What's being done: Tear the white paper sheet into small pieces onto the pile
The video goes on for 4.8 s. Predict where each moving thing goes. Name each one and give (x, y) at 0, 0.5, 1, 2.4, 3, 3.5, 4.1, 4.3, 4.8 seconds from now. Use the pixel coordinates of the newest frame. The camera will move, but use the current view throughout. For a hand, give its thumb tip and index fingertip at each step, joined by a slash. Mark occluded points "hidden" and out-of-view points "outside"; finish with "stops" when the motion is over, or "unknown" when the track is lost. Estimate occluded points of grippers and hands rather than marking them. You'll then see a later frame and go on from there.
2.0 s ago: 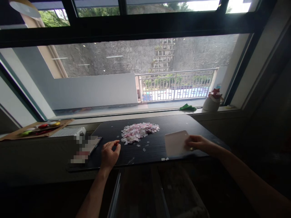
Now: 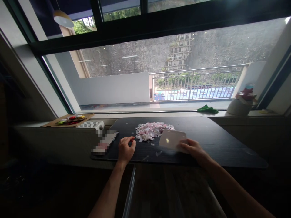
white plastic scraper: (173, 140) (174, 146) (169, 147) (170, 141) (167, 145) (165, 142) (161, 147) (161, 147) (163, 146)
left hand: (134, 141)/(135, 139) (134, 141)/(135, 139) (134, 141)/(135, 139) (134, 141)/(135, 139) (133, 141)/(135, 138) (133, 141)/(135, 138) (133, 141)/(135, 139) (134, 141)/(135, 139) (107, 141)/(107, 138)
right hand: (178, 144)/(177, 143) (181, 148)/(181, 147) (176, 150)/(176, 148) (176, 142)/(176, 137) (176, 144)/(173, 138) (173, 144)/(171, 137) (170, 148)/(167, 141) (170, 147)/(167, 142) (170, 145)/(168, 140)

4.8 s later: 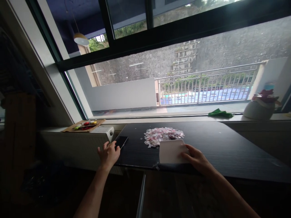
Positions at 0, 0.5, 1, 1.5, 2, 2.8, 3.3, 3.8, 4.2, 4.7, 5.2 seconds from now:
white plastic scraper: (173, 152) (171, 152) (169, 154) (176, 137) (172, 141) (169, 142) (171, 144) (172, 149) (171, 151) (170, 153) (168, 152)
left hand: (117, 146)/(117, 142) (128, 145)/(129, 141) (141, 148)/(142, 145) stops
right hand: (181, 152)/(178, 146) (178, 152)/(176, 147) (177, 154)/(174, 150) (183, 141)/(183, 139) (179, 144)/(178, 142) (175, 144)/(174, 142) (178, 147)/(177, 146) (180, 148)/(178, 147) (179, 149)/(178, 149) (179, 150)/(178, 151) (177, 153)/(176, 152)

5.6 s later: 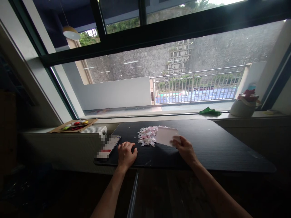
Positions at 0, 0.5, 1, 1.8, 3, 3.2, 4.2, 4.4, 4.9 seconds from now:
white plastic scraper: (167, 136) (163, 138) (169, 140) (168, 138) (164, 144) (163, 147) (189, 145) (201, 153) (176, 147)
right hand: (172, 140)/(172, 139) (169, 142)/(168, 140) (177, 142)/(175, 141) (177, 141)/(176, 141) (171, 145)/(171, 146) (170, 147)/(169, 147) (198, 147)/(197, 146) (213, 151)/(209, 150) (186, 146)/(184, 145)

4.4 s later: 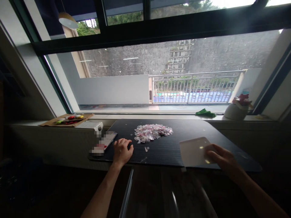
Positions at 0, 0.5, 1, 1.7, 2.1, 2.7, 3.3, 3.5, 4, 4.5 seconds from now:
white plastic scraper: (196, 152) (173, 145) (169, 140) (173, 144) stops
clear plastic bin with paper scraps: (195, 194) (195, 194) (195, 194) (195, 203) (195, 203) (199, 203) (199, 202) (192, 202) (194, 200) (197, 200)
left hand: (131, 145)/(132, 143) (131, 145)/(132, 143) (131, 145)/(132, 143) (131, 145)/(132, 143) (131, 145)/(132, 143) (131, 145)/(132, 143) (131, 145)/(132, 143) (131, 145)/(132, 143) (138, 160)/(141, 157) (139, 170)/(141, 167)
right hand: (207, 150)/(203, 149) (182, 144)/(180, 143) (177, 139)/(177, 141) outside (200, 205)/(197, 213) (218, 207)/(206, 197) (219, 209)/(204, 193) (211, 208)/(197, 190) (213, 207)/(200, 190) (214, 209)/(199, 190)

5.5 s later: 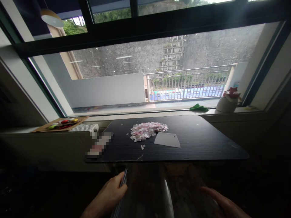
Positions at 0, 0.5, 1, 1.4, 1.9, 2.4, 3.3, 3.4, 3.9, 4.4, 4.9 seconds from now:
white plastic scraper: (167, 140) (167, 140) (166, 138) (168, 140) (168, 138) (154, 134) (168, 142) (167, 142) (158, 140) (156, 138) (157, 135)
left hand: (126, 184)/(130, 184) (121, 166)/(121, 167) (131, 144)/(132, 142) (131, 141)/(132, 142) (132, 145)/(133, 143) stops

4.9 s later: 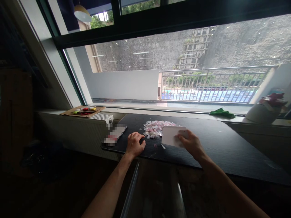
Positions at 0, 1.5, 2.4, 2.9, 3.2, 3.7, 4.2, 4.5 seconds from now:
white plastic scraper: (174, 136) (204, 152) (189, 145) (171, 142) (169, 141) (170, 143) (176, 135) (172, 132)
right hand: (176, 136)/(178, 133) (210, 149)/(207, 146) (196, 142)/(193, 139) (173, 138)/(173, 136) (172, 138)/(172, 136) (174, 141)/(174, 138) (181, 135)/(181, 133) (176, 133)/(177, 132)

